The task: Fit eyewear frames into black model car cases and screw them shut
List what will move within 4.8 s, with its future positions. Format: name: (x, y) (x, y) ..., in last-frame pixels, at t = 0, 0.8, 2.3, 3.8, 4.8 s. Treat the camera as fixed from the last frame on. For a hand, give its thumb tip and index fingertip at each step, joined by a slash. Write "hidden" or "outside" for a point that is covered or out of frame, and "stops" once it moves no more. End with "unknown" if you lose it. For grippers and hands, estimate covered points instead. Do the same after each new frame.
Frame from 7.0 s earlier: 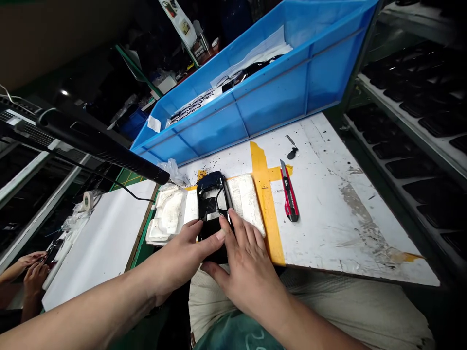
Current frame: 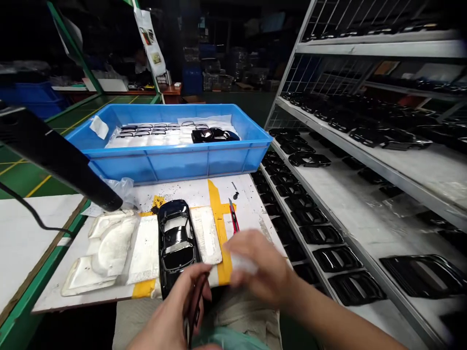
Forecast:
red utility knife: (234, 220) (228, 253) (190, 294) hidden (179, 308)
black-rimmed clear frame piece: (196, 303) (178, 266) (175, 276) (171, 315) (166, 320)
left hand: (217, 319)/(205, 258) (195, 279)/(175, 233) (187, 297)/(170, 241) (174, 334)/(185, 263) (174, 335)/(182, 270)
right hand: (229, 261)/(226, 248) (206, 262)/(217, 256) (171, 300)/(197, 304) (161, 341)/(208, 280) (157, 345)/(204, 291)

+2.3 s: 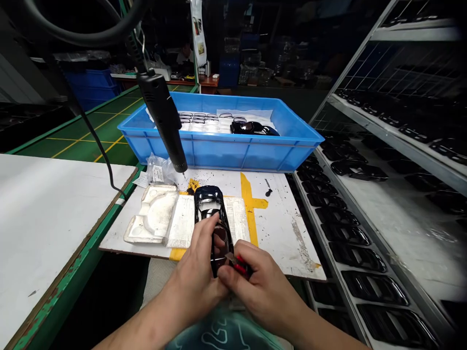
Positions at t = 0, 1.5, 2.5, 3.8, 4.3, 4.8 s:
red utility knife: (240, 265) hidden (243, 271) (259, 289) (245, 273) (246, 277)
black-rimmed clear frame piece: (220, 249) (224, 278) (222, 280) (220, 277) (219, 284) (220, 284)
left hand: (228, 270)/(218, 218) (223, 294)/(238, 238) (225, 294)/(239, 243) (244, 332)/(237, 252) (236, 278)/(238, 262) (233, 272)/(237, 259)
right hand: (220, 266)/(240, 277) (227, 292)/(257, 258) (226, 292)/(255, 266) (240, 275)/(234, 274) outside/(253, 278) (218, 334)/(252, 281)

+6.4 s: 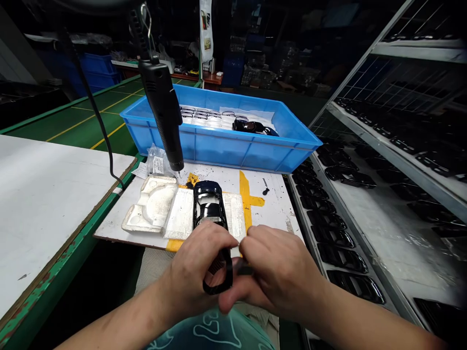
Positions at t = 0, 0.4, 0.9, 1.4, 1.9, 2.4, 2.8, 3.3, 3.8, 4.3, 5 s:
red utility knife: (246, 267) (244, 263) (244, 261) (268, 252) (264, 262) (249, 232) (257, 228) (247, 254) (245, 250) (243, 250) (240, 234)
black-rimmed clear frame piece: (218, 272) (220, 280) (220, 278) (225, 256) (236, 288) (222, 260) (220, 255) (220, 270) (220, 271) (218, 269) (220, 260)
left hand: (238, 261)/(239, 251) (240, 271)/(243, 252) (237, 266)/(241, 245) (233, 277)/(219, 213) (226, 307)/(253, 245) (237, 261)/(243, 226) (234, 287)/(232, 219) (227, 289)/(238, 229) (224, 287)/(237, 230) (228, 284)/(230, 229) (238, 293)/(224, 216)
right hand: (220, 312)/(249, 270) (219, 333)/(251, 270) (223, 325)/(245, 267) (239, 270)/(250, 274) (251, 285)/(253, 289) (219, 247)/(225, 240) (243, 250)/(244, 234) (231, 267)/(251, 255) (227, 277)/(253, 255) (221, 286)/(250, 254) (217, 313)/(234, 235)

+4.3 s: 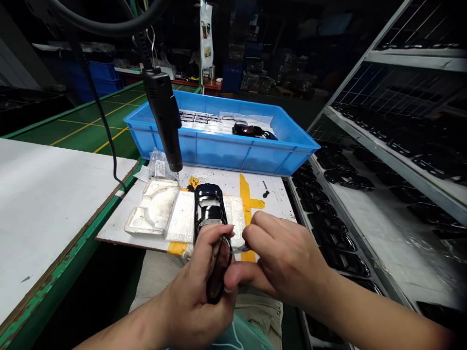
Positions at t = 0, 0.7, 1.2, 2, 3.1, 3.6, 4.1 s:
red utility knife: (244, 249) (241, 234) (243, 235) (234, 275) hidden hidden (234, 261)
black-rimmed clear frame piece: (220, 268) (221, 260) (223, 262) (219, 261) (219, 266) (218, 267) (209, 252)
left hand: (230, 284)/(232, 229) (240, 292)/(226, 217) (246, 305)/(230, 223) (242, 309)/(228, 230) (239, 315)/(227, 233) (239, 317)/(226, 234) (232, 279)/(211, 219)
right hand: (224, 283)/(251, 254) (220, 310)/(235, 236) (221, 311)/(248, 246) (214, 299)/(245, 271) (210, 312)/(245, 262) (207, 319)/(245, 265) (217, 282)/(238, 273)

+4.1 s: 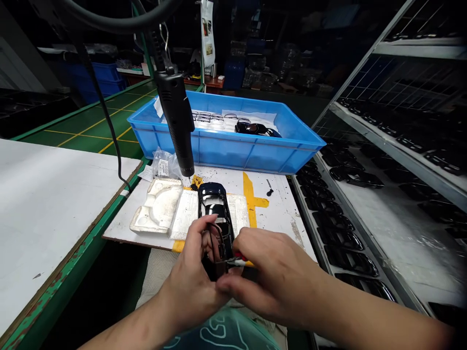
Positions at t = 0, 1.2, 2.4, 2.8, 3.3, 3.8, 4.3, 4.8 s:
red utility knife: (240, 260) (257, 229) (254, 235) (253, 242) (247, 266) (247, 262) (243, 266) (242, 270)
black-rimmed clear frame piece: (215, 251) (231, 250) (227, 251) (226, 252) (226, 254) (225, 251) (225, 255) (224, 261)
left hand: (238, 278)/(216, 218) (242, 268)/(244, 217) (228, 266)/(241, 216) (226, 268)/(240, 216) (234, 271)/(242, 221) (236, 266)/(238, 218) (238, 271)/(238, 223) (236, 280)/(237, 227)
right hand: (223, 280)/(244, 272) (231, 297)/(261, 237) (225, 288)/(259, 250) (225, 288)/(258, 257) (227, 285)/(257, 263) (229, 284)/(257, 261) (228, 284)/(252, 265) (227, 293)/(249, 267)

